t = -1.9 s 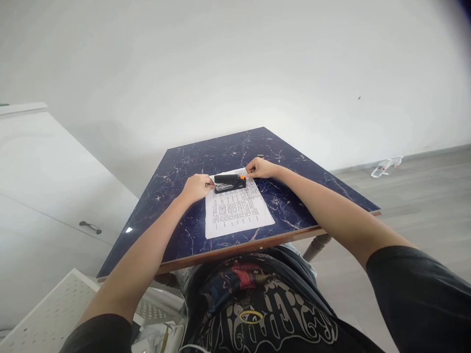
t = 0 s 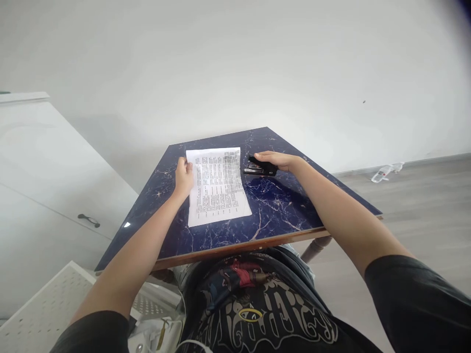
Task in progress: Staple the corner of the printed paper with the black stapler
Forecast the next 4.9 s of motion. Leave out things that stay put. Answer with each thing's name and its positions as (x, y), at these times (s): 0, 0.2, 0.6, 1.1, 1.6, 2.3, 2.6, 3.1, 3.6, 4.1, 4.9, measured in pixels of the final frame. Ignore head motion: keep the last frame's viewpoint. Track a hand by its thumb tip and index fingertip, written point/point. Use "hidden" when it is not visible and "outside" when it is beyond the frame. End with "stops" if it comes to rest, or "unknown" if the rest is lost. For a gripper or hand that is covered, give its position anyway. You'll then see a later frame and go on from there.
black stapler with orange button: (261, 168) (265, 174) (262, 178) (260, 181) (261, 186) (259, 188) (259, 188) (256, 190) (264, 185) stops
printed paper sheets: (216, 185) (216, 183) (216, 178) (215, 180) (214, 177) (215, 178) (214, 178) (207, 185) (210, 186) (211, 189) (214, 195)
left hand: (192, 163)/(192, 163) (189, 160)/(189, 161) (185, 157)/(184, 160) (186, 156)/(185, 159) (186, 156)/(184, 158) (187, 155)/(186, 159) (186, 155)/(185, 157) (185, 154)/(185, 155) (187, 157)/(185, 161) (186, 174)/(184, 170) (218, 183)/(219, 177)
right hand: (253, 156)/(249, 162) (254, 162)/(252, 165) (250, 169)/(248, 173) (246, 175)/(248, 182) (248, 182)/(255, 193) (244, 186)/(254, 196) (243, 188)/(253, 196) (239, 190)/(250, 198) (250, 182)/(260, 193) stops

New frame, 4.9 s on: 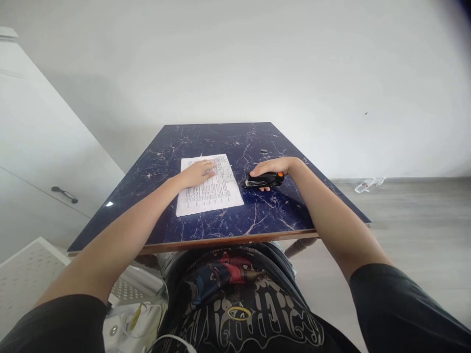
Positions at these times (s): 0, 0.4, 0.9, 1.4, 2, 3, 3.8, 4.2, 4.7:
black stapler with orange button: (263, 180) (264, 180) (260, 174) (257, 167) (253, 165) (270, 181) (255, 182) (199, 183) (205, 184)
printed paper sheets: (208, 184) (204, 195) (205, 196) (205, 196) (205, 197) (251, 187) (236, 192) (180, 195) (187, 196)
left hand: (215, 172)/(216, 166) (219, 176)/(222, 167) (223, 182)/(225, 168) (228, 184)/(229, 169) (229, 189)/(233, 170) (192, 160)/(189, 153) (100, 143)/(104, 156) (91, 142)/(95, 158) (116, 141)/(114, 154)
right hand: (250, 176)/(256, 188) (250, 175)/(257, 188) (248, 164)/(249, 177) (244, 153)/(250, 166) (243, 166)/(253, 167) (260, 183)/(271, 185) (226, 163)/(232, 151) (171, 167)/(178, 154) (187, 175)/(178, 170)

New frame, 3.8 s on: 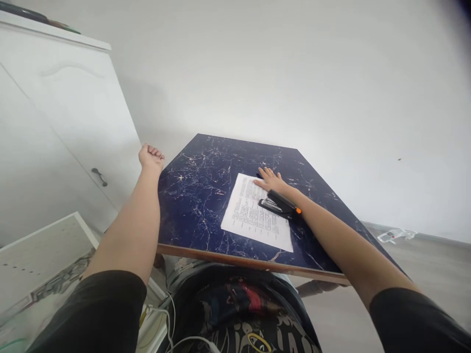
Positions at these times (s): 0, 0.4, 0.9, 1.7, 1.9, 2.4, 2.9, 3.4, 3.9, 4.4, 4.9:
black stapler with orange button: (280, 205) (223, 193) (231, 196) (265, 203) (267, 191) (261, 195) (260, 194) (262, 185) (264, 180) (268, 191) (267, 192)
printed paper sheets: (257, 211) (203, 201) (211, 204) (245, 209) stops
left hand: (151, 140)/(151, 152) (146, 139)/(144, 152) (164, 141)/(159, 152) (250, 205)/(252, 190) (253, 208)/(251, 191) (252, 209)/(251, 190) (252, 208)/(251, 190) (240, 159)/(242, 172) (244, 174)/(245, 176) (250, 175)/(247, 173) (255, 178)/(252, 174)
right hand: (254, 180)/(260, 169) (203, 173)/(210, 162) (217, 184)/(208, 177) (274, 211)/(272, 204) (271, 199)/(274, 197) (279, 192)/(269, 190) (279, 193)/(269, 187) (269, 190)/(260, 180) (273, 186)/(263, 177) (267, 193)/(271, 191) (266, 196)/(272, 195)

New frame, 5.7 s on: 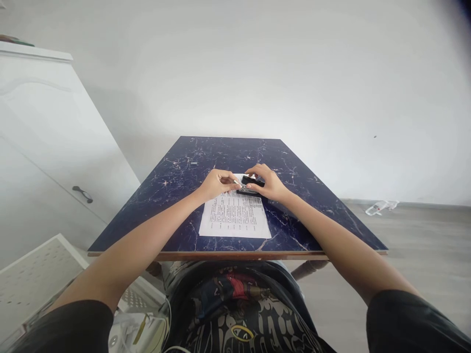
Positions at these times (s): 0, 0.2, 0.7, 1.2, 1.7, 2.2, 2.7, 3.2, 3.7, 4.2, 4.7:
strip of staples: hidden hidden hidden (256, 163) (281, 164) (276, 169) stops
strip of staples: (194, 164) (194, 164) (194, 164) (194, 164) (195, 167) (199, 169) (227, 174) (232, 178) (235, 180) (236, 183) (236, 183)
left hand: (243, 189)/(239, 186) (247, 194)/(243, 191) (248, 189)/(244, 188) (225, 166)/(226, 170) (198, 169)/(197, 165) (197, 171)/(199, 171) (222, 173)/(224, 174) (229, 179)/(229, 179) (232, 179)/(232, 179) (232, 183)/(233, 182) (231, 184)/(233, 183)
right hand: (246, 187)/(246, 177) (242, 196)/(244, 188) (245, 189)/(246, 187) (261, 167)/(260, 169) (281, 163)/(282, 166) (277, 170)/(280, 169) stops

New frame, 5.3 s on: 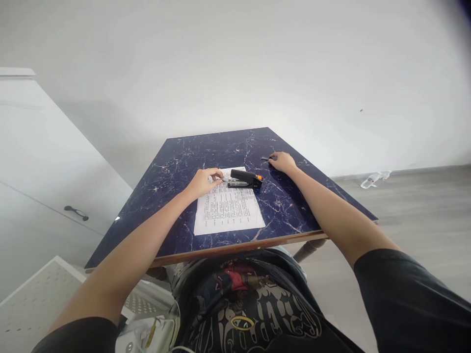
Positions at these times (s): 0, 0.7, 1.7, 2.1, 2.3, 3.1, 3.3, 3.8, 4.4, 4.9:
right hand: (270, 160)/(270, 157) (271, 160)/(270, 157) (271, 160)/(270, 157) (270, 160)/(270, 157) (270, 160)/(270, 157) (261, 166)/(259, 165) (265, 177)/(258, 172) (262, 183)/(257, 178) stops

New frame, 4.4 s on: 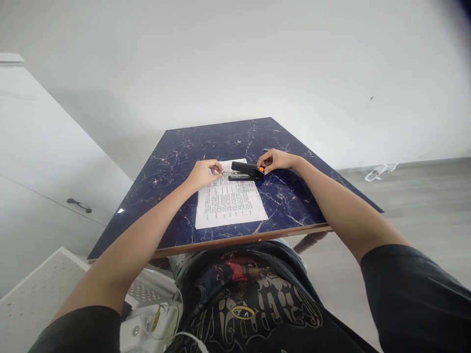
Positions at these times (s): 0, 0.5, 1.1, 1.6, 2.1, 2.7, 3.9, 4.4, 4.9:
black stapler with orange button: (247, 172) (247, 171) (246, 172) (247, 172) (246, 173) (246, 172) (266, 163) stops
printed paper sheets: (230, 193) (230, 193) (230, 193) (230, 193) (230, 193) (230, 193) (222, 187) (219, 188) (220, 191)
left hand: (223, 176)/(222, 172) (226, 176)/(223, 174) (232, 176)/(229, 174) (232, 176)/(230, 174) (234, 177)/(231, 174) (220, 167)/(219, 165) (207, 161)/(206, 161) (202, 162)/(202, 157) (229, 180)/(236, 173)
right hand: (263, 175)/(258, 171) (262, 175)/(259, 171) (262, 175)/(258, 171) (262, 176)/(258, 171) (261, 175)/(258, 171) (257, 153)/(257, 154) (266, 167)/(266, 164) (261, 167)/(254, 160) (260, 168)/(253, 162)

